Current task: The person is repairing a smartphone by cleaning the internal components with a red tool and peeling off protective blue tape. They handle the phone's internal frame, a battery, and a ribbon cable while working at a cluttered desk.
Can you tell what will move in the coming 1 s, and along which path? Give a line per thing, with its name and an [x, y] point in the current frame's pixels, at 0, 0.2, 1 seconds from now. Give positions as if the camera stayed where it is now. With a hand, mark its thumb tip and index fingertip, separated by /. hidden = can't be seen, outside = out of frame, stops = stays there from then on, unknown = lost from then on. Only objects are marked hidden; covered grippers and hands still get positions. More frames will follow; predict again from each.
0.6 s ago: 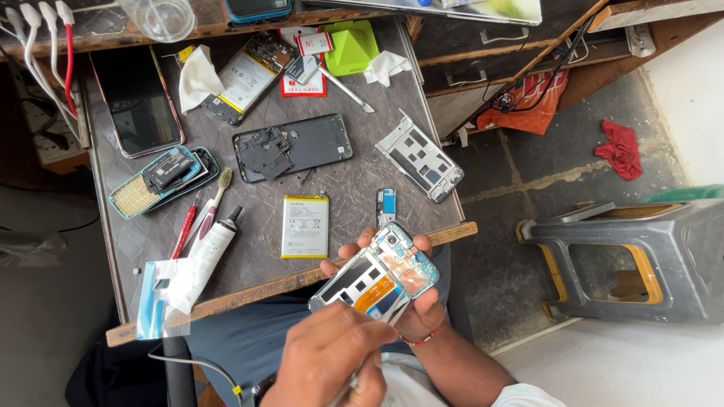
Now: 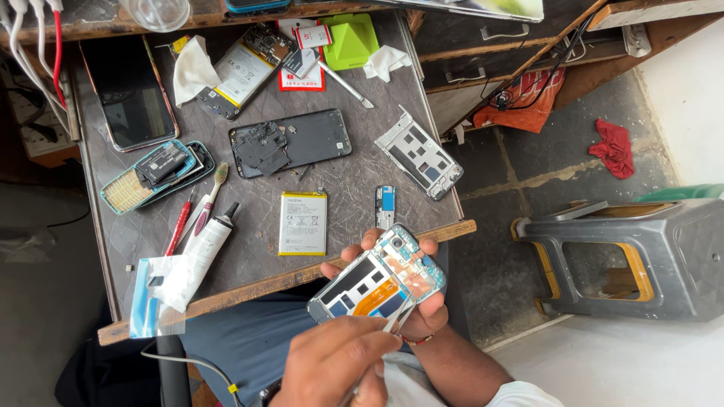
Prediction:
metal tweezers: [378, 350] [383, 344] [362, 343]
left hand: [375, 360]/[389, 341] [378, 353]/[395, 338] [376, 345]/[386, 334]
right hand: [439, 302]/[420, 245] [441, 298]/[424, 241] [448, 303]/[442, 239]

